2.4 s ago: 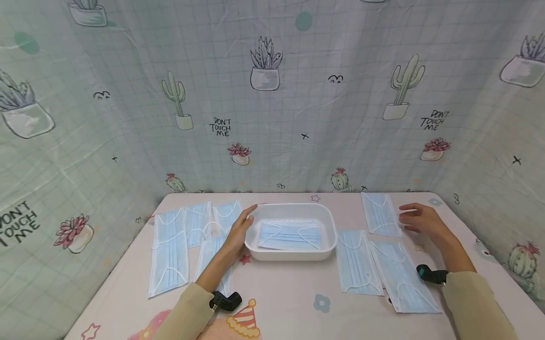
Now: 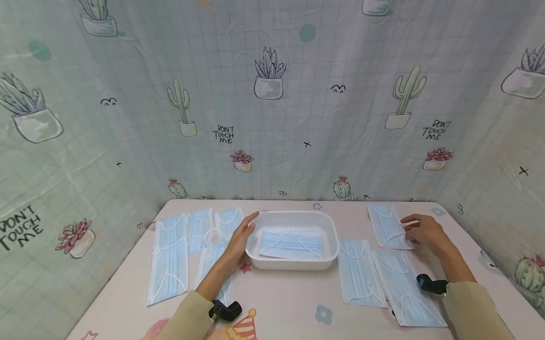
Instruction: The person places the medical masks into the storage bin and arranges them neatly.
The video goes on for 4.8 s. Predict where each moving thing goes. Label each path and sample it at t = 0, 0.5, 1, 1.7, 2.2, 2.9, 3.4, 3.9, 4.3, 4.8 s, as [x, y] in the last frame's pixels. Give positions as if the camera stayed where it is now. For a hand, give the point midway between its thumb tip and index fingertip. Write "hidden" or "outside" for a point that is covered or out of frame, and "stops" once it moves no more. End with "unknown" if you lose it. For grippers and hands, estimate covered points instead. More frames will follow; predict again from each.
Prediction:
light blue medical mask: [389, 226] [393, 226] [394, 225] [394, 225] [394, 226] [395, 220] [397, 217] [397, 216] [397, 213] [396, 210]
right hand: [407, 230] [409, 230] [405, 231] [402, 227] [401, 227] [403, 222] [403, 219] [404, 218] [404, 213] [402, 210]

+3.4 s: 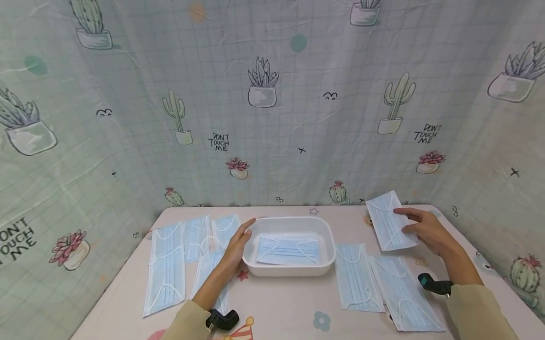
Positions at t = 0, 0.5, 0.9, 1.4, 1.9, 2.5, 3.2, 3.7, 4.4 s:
light blue medical mask: [391, 221] [391, 220] [391, 217] [390, 213] [388, 210] [380, 207] [365, 205] [344, 205] [322, 209]
right hand: [399, 222] [399, 221] [399, 217] [397, 213] [393, 210] [386, 207] [373, 203] [350, 202] [329, 204]

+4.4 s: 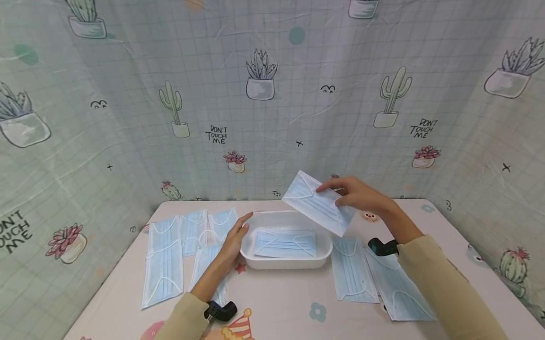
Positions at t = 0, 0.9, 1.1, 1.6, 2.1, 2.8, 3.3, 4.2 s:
light blue medical mask: [319, 203] [297, 216] [294, 220] [288, 230] [286, 238] stops
right hand: [326, 198] [300, 212] [297, 215] [288, 224] [285, 231] stops

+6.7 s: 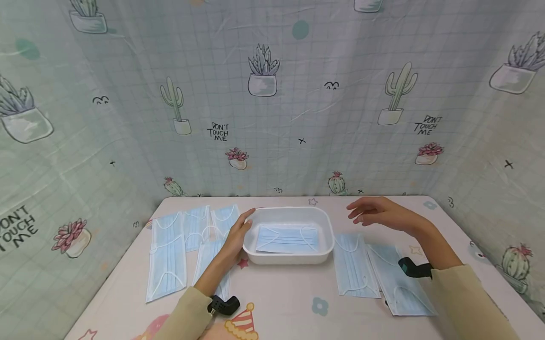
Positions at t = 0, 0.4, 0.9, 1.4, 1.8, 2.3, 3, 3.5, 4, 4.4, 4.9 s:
light blue medical mask: [399, 280] [399, 280] [399, 280] [398, 284] [395, 288] [388, 289] [397, 282] [396, 286] [398, 284] stops
right hand: [351, 216] [370, 231] [379, 242] [384, 252] [384, 254] [384, 254] [393, 252] [398, 254] stops

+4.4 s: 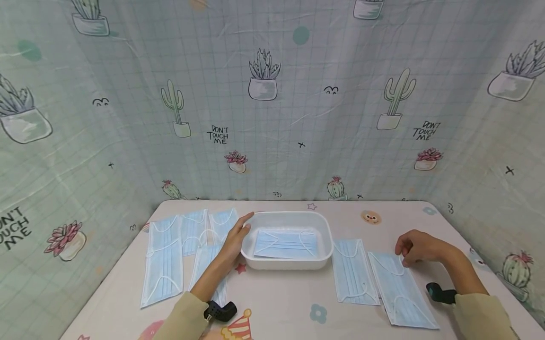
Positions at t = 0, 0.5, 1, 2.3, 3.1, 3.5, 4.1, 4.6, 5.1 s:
light blue medical mask: [401, 288] [403, 288] [405, 288] [400, 259] [395, 245] [397, 244] [398, 238] [396, 234] [394, 229]
right hand: [401, 260] [400, 258] [402, 258] [399, 237] [396, 237] [396, 236] [397, 231] [395, 228] [393, 223]

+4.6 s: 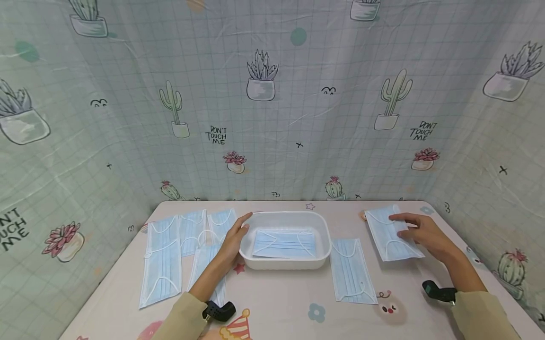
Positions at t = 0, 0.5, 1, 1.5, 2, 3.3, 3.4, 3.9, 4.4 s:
light blue medical mask: [393, 233] [391, 229] [390, 226] [383, 220] [371, 216] [340, 206] [337, 205] [325, 204] [316, 205]
right hand: [393, 227] [391, 222] [390, 219] [382, 213] [371, 208] [340, 196] [337, 196] [325, 194] [313, 195]

